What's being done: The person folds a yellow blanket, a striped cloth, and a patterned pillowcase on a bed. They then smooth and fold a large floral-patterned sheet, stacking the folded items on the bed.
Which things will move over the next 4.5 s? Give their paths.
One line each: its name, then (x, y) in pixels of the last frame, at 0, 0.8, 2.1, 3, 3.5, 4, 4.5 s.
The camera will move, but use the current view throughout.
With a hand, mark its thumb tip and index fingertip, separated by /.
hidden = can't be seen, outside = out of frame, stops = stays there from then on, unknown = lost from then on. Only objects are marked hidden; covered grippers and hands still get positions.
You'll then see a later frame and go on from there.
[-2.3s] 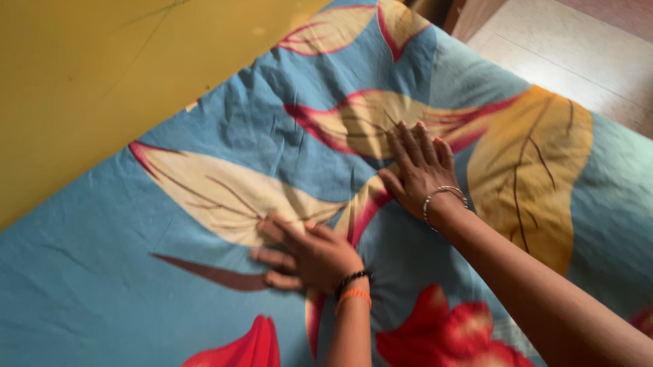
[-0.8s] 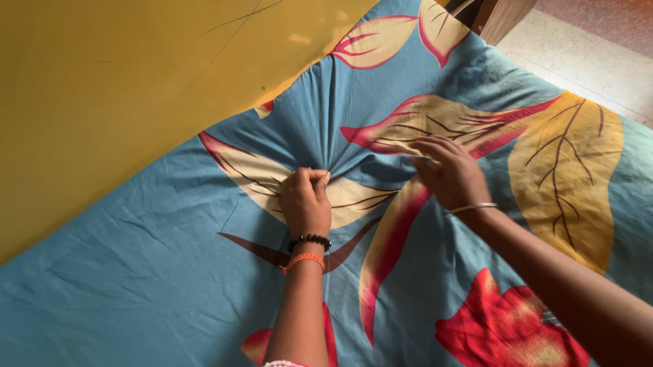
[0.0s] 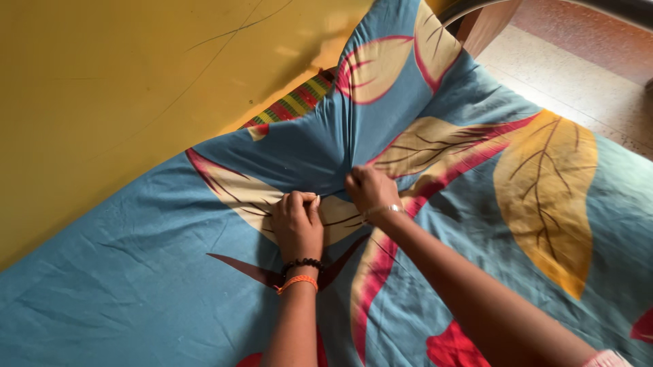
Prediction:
blue floral bedsheet: (342, 224) (353, 251) (360, 257) (356, 266) (358, 253) (357, 242) (358, 240)
left hand: (318, 197)/(311, 201) (317, 173)/(312, 189) (381, 188)/(363, 209) (427, 199)/(410, 183) (406, 219)/(386, 222) (387, 215)/(370, 180) (416, 132)/(355, 107)
right hand: (349, 175)/(355, 182) (359, 198)/(380, 216) (444, 176)/(450, 165) (466, 193)/(464, 167) (406, 173)/(429, 175) (427, 151)/(447, 152) (418, 195)/(437, 191)

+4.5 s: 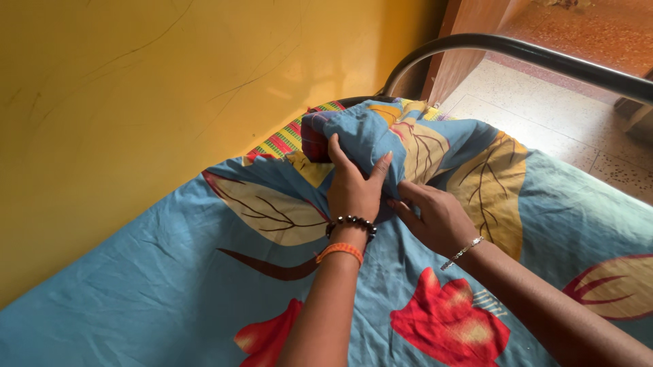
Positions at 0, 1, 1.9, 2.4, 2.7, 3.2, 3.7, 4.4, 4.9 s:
blue floral bedsheet: (342, 245) (348, 224) (345, 255) (341, 237) (335, 229) (357, 216) (361, 215) (361, 232) (374, 224)
left hand: (385, 154)/(336, 137) (413, 198)/(408, 188) (381, 249)/(369, 215) (377, 252)/(360, 219) (396, 242)/(364, 207) (430, 232)/(388, 194) (432, 237)/(388, 197) (427, 238)/(386, 193) (406, 234)/(372, 201)
right hand: (394, 206)/(411, 203) (421, 265)/(416, 236) (439, 229)/(447, 195) (408, 147)/(400, 117) (416, 154)/(407, 128) (415, 181)/(405, 157) (420, 186)/(407, 160) (441, 127)/(441, 120) (517, 115)/(521, 113)

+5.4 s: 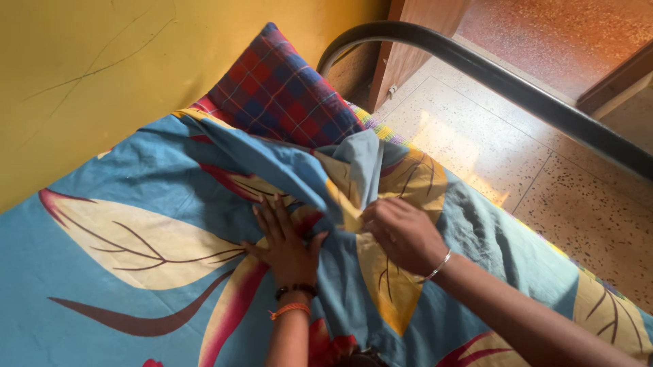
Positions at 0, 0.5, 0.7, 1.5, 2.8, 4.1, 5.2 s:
blue floral bedsheet: (281, 250) (281, 255) (283, 257) (300, 271) (311, 310) (270, 309) (221, 298)
left hand: (331, 228)/(280, 191) (364, 248)/(358, 229) (354, 255)/(353, 231) (400, 228)/(364, 200) (402, 272)/(400, 248) (353, 343)/(304, 284) (308, 353)/(309, 297)
right hand: (366, 227)/(367, 222) (382, 167)/(386, 175) (377, 160)/(387, 176) (480, 270)/(476, 274) (613, 333)/(604, 311) (417, 342)/(414, 302) (425, 337)/(418, 305)

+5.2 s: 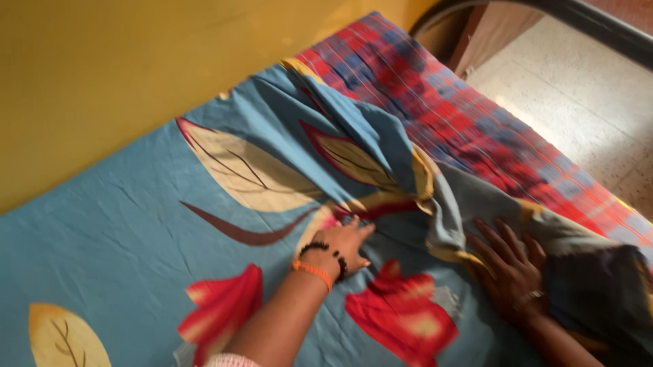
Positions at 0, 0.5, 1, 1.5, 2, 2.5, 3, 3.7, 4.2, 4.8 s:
blue floral bedsheet: (286, 229) (286, 229) (287, 234) (284, 248) (279, 240) (266, 254) (260, 249) (252, 251) (247, 265) (228, 291)
left hand: (367, 263)/(371, 222) (281, 205)/(264, 174) (268, 201)/(271, 192) (272, 202)/(268, 189) (271, 197)/(270, 187) (250, 176)/(223, 167) (302, 159)/(289, 110) (208, 88)/(158, 37) (149, 193)/(152, 182) (293, 301)/(296, 298)
right hand: (474, 265)/(472, 235) (494, 242)/(495, 208) (347, 171)/(339, 128) (355, 186)/(348, 171) (404, 169)/(402, 155) (343, 244)/(337, 212) (346, 243)/(341, 207) (349, 240)/(332, 210) (350, 246)/(331, 219) (341, 225)/(336, 198)

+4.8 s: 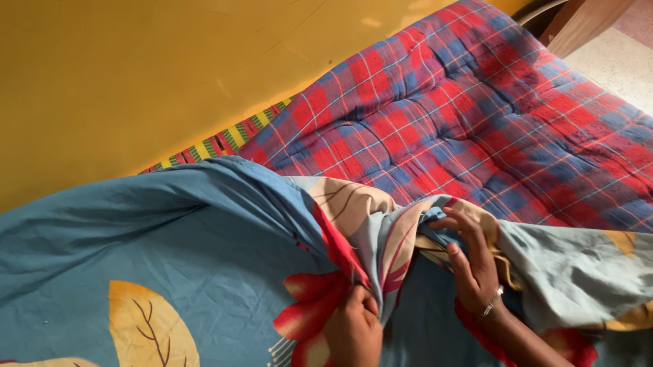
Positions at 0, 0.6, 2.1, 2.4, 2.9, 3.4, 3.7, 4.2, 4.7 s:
blue floral bedsheet: (286, 275) (261, 279) (444, 313) (436, 316) outside outside outside outside outside
left hand: (365, 308)/(369, 305) (314, 295)/(308, 274) (395, 314)/(404, 283) (316, 285)/(319, 253) outside/(313, 340) outside outside outside outside
right hand: (446, 246)/(444, 214) (325, 235)/(291, 200) (496, 324)/(504, 275) (546, 313)/(535, 291) outside outside outside outside outside

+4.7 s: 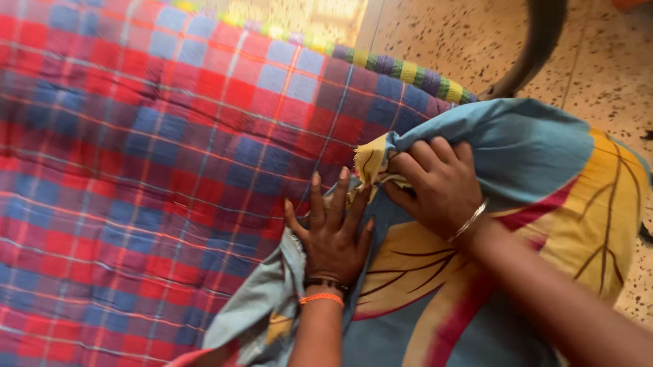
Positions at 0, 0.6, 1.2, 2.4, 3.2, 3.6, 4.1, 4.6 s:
blue floral bedsheet: (449, 255) (424, 281) (409, 275) (336, 358) outside outside outside outside
left hand: (371, 218)/(366, 182) (373, 223)/(364, 189) (379, 218)/(361, 185) (312, 352)/(308, 321) outside outside outside outside
right hand: (388, 186)/(397, 166) (388, 194)/(377, 172) (391, 189)/(371, 166) (397, 284)/(379, 264) (379, 359)/(342, 360) outside (444, 353)/(416, 329) outside

